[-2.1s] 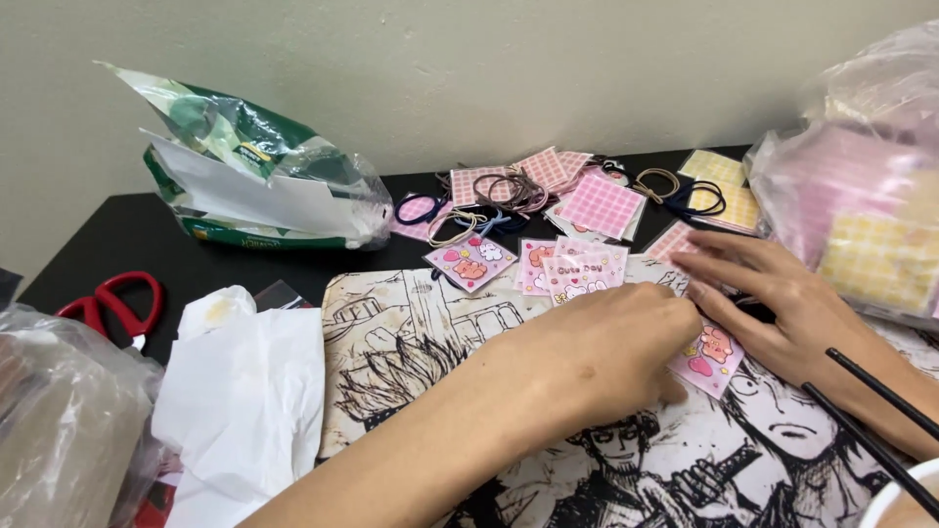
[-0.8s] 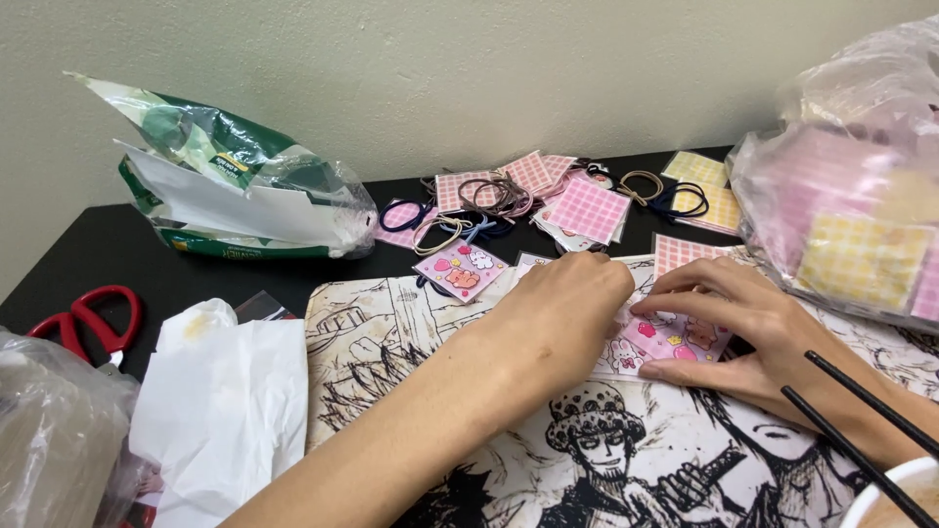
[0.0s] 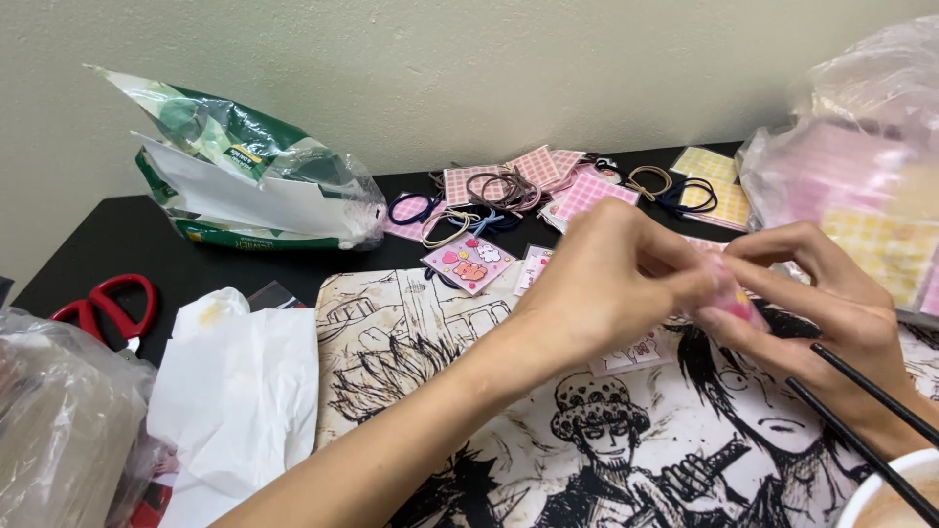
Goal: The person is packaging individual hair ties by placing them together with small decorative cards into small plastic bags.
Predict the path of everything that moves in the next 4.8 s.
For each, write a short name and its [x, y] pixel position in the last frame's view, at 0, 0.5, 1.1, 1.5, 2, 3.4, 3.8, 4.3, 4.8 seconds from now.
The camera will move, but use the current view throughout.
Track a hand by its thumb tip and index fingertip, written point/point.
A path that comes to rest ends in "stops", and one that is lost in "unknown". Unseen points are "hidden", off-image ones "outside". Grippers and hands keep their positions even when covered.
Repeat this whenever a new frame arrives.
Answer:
pink checked pouch with bear and bunny print: [726, 293] [722, 269] [707, 256] [709, 280] [676, 285] [701, 286] [743, 290] [749, 287] [748, 285]
left hand: [733, 284]/[741, 306] [747, 264]/[723, 254] [710, 278]/[708, 261] [700, 295]/[696, 259] [690, 258]/[699, 278] [682, 281]/[702, 293] [616, 510]/[614, 331] outside/[574, 502] outside/[573, 499]
right hand: [713, 318]/[712, 260] [723, 295]/[724, 252] [712, 297]/[705, 246] [712, 284]/[698, 264] [696, 298]/[694, 240] [728, 263]/[721, 249] [726, 307]/[736, 256] [727, 295]/[736, 269] [714, 304]/[726, 270]

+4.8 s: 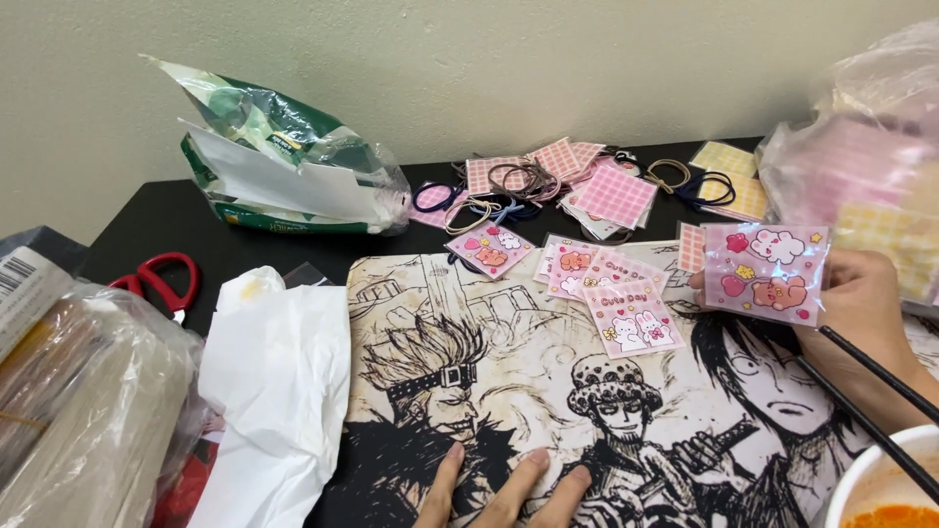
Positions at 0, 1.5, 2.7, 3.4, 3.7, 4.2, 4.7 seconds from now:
left hand: outside/[586, 470] outside/[619, 508] outside/[591, 468] outside/[589, 465] outside/[615, 505] [609, 527]/[585, 470] [745, 412]/[685, 290]
right hand: [729, 291]/[742, 258] [732, 295]/[744, 261] [728, 299]/[742, 272] [725, 297]/[737, 258] [726, 296]/[739, 267] [719, 299]/[733, 258] [758, 307]/[734, 248]

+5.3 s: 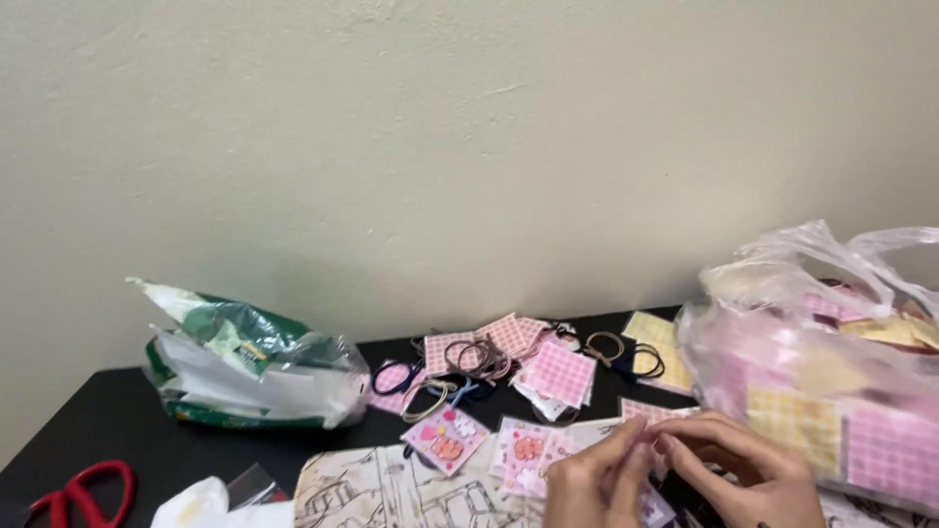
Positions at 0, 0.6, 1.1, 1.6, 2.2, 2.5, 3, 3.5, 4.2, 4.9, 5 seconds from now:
pink checked pouch with bear and bunny print: [643, 455] [582, 448] [587, 448] [586, 446] [601, 457] [598, 455] [616, 469] [638, 465] [655, 457] [673, 459] [674, 458]
navy blue hair tie: [640, 361] [640, 361] [679, 390] [733, 429] [710, 465] [718, 477] [712, 457] [700, 448] hidden hidden hidden
left hand: [646, 447]/[643, 413] [625, 444]/[617, 425] [624, 445]/[619, 424] [616, 451]/[611, 422] [624, 468]/[621, 431] [623, 467]/[620, 434] [638, 478]/[639, 440] [654, 487]/[653, 444] [661, 501]/[642, 416] [650, 474]/[638, 434] [649, 473]/[636, 435]
right hand: [661, 449]/[651, 432] [661, 416]/[638, 380] [663, 433]/[649, 412] [723, 439]/[706, 433] [667, 489]/[664, 446] [686, 507]/[677, 474] [665, 470]/[660, 443] [676, 463]/[677, 446] [690, 440]/[671, 429] [669, 473]/[641, 449] [670, 475]/[643, 438]

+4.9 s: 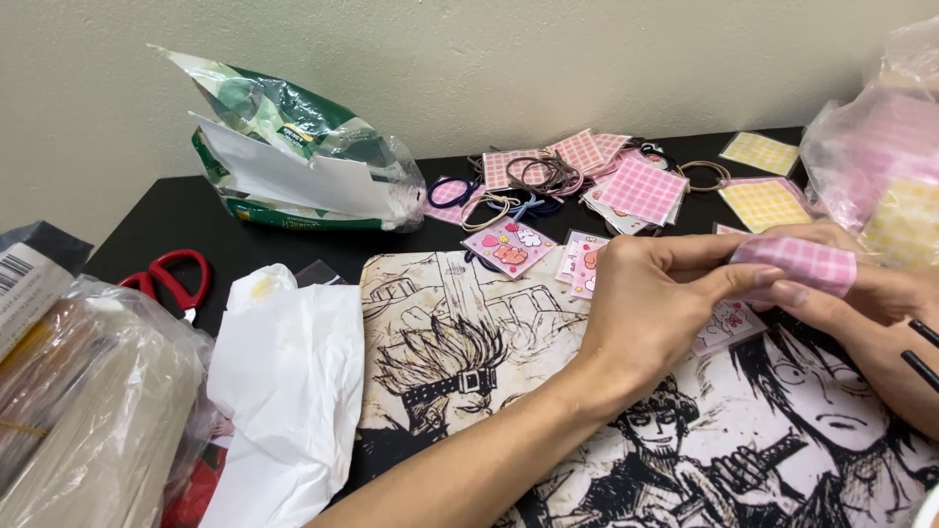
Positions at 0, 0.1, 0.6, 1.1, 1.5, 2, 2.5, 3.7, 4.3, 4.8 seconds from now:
pink checked pouch with bear and bunny print: [795, 267] [793, 269] [764, 252] [752, 266] [762, 281] [768, 275] [784, 284] [836, 234] outside hidden
salmon checked Cute Day pouch: [728, 329] [728, 329] [728, 329] [728, 329] [728, 329] [728, 329] [728, 329] hidden hidden [749, 312]
left hand: [771, 275]/[754, 239] [768, 274]/[750, 241] [771, 275]/[734, 201] [771, 263]/[767, 255] [770, 253]/[770, 241] [775, 274]/[768, 251] [777, 288]/[768, 271] [845, 215]/[827, 219] outside/[892, 147] [773, 343]/[739, 318]
right hand: [778, 287]/[744, 264] [775, 291]/[745, 255] [821, 260]/[840, 185] [817, 270]/[793, 247] [806, 261]/[780, 244] [821, 254]/[791, 235] [806, 263]/[769, 253] [889, 236]/[862, 230] outside outside

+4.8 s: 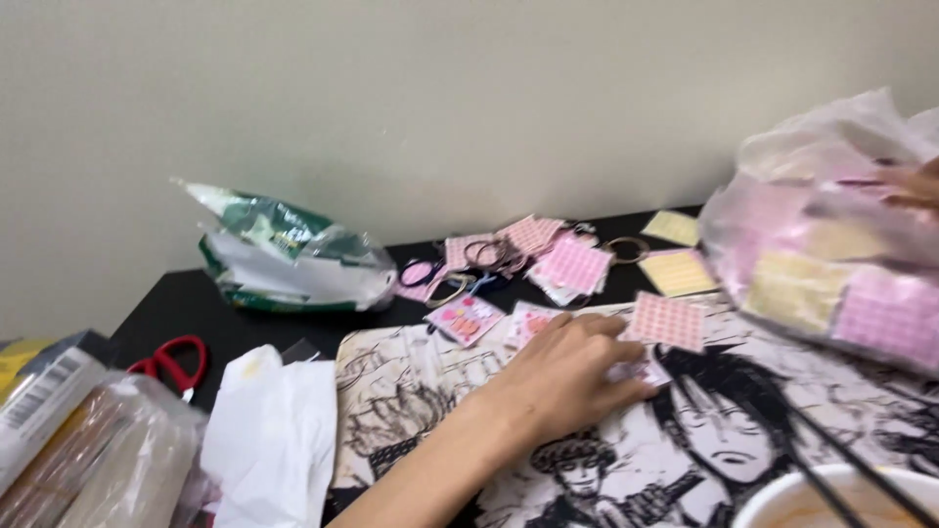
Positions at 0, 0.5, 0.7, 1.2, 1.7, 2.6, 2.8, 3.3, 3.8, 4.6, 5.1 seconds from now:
salmon checked Cute Day pouch: [640, 373] [604, 365] [588, 341] [607, 336] [594, 341] [586, 336] [590, 333] [596, 330] [631, 285] [590, 325] [598, 318]
left hand: [654, 398]/[635, 378] [636, 376]/[660, 338] [603, 346]/[616, 297] [614, 344]/[615, 322] [615, 342]/[624, 330] [621, 344]/[627, 326] [626, 348]/[629, 322] [611, 328]/[608, 314] [562, 289]/[571, 308] [627, 350]/[629, 324] [619, 340]/[629, 314]

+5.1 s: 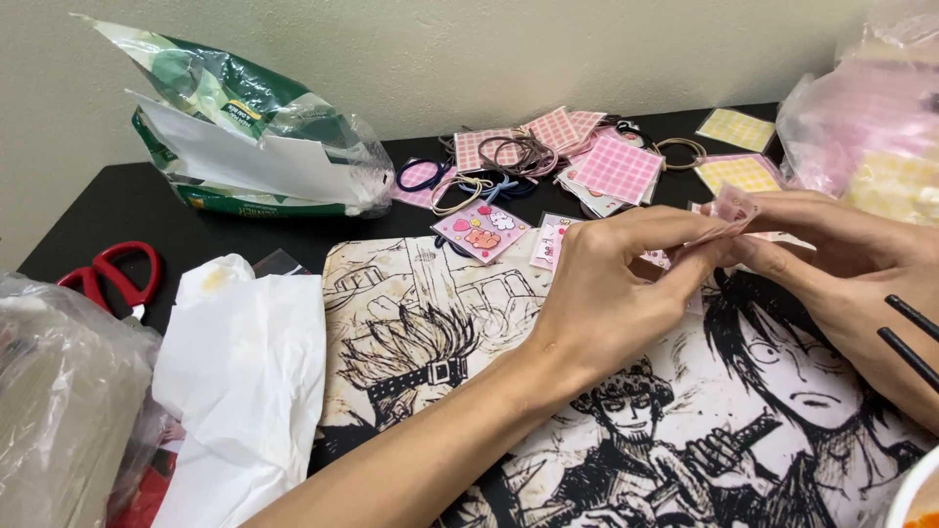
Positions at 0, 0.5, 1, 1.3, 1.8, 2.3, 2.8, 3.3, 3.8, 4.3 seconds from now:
salmon checked Cute Day pouch: [719, 220] [726, 233] [701, 221] [679, 228] [601, 164] [513, 131] [632, 229] [625, 190] [669, 167] [691, 177]
salmon checked Cute Day pouch: [682, 293] [682, 293] [682, 293] [682, 293] [656, 269] [649, 265] [672, 244] [667, 247] [658, 268] [649, 289]
pink pouch with bear and bunny print: [552, 242] [552, 242] [552, 242] [552, 242] [552, 242] [552, 242] [638, 259] [628, 248] [667, 253] [723, 266]
thin dark hair tie: hidden hidden [769, 255] [754, 211] [656, 184] [550, 176] [608, 187] [661, 197] hidden hidden
left hand: [719, 255]/[738, 221] [724, 267]/[736, 225] [695, 245]/[694, 199] [686, 242]/[698, 208] [636, 174]/[644, 150] [542, 160]/[512, 162] [644, 231]/[621, 256] [609, 207]/[631, 226] [693, 208]/[696, 193] [725, 220]/[725, 197]
right hand: [737, 238]/[729, 202] [747, 236]/[737, 208] [773, 213]/[753, 207] [731, 241]/[705, 233] [686, 310]/[654, 265] [670, 298]/[654, 263] [693, 282]/[667, 240] [690, 287]/[664, 250] [751, 229]/[727, 199] [761, 220]/[742, 225]

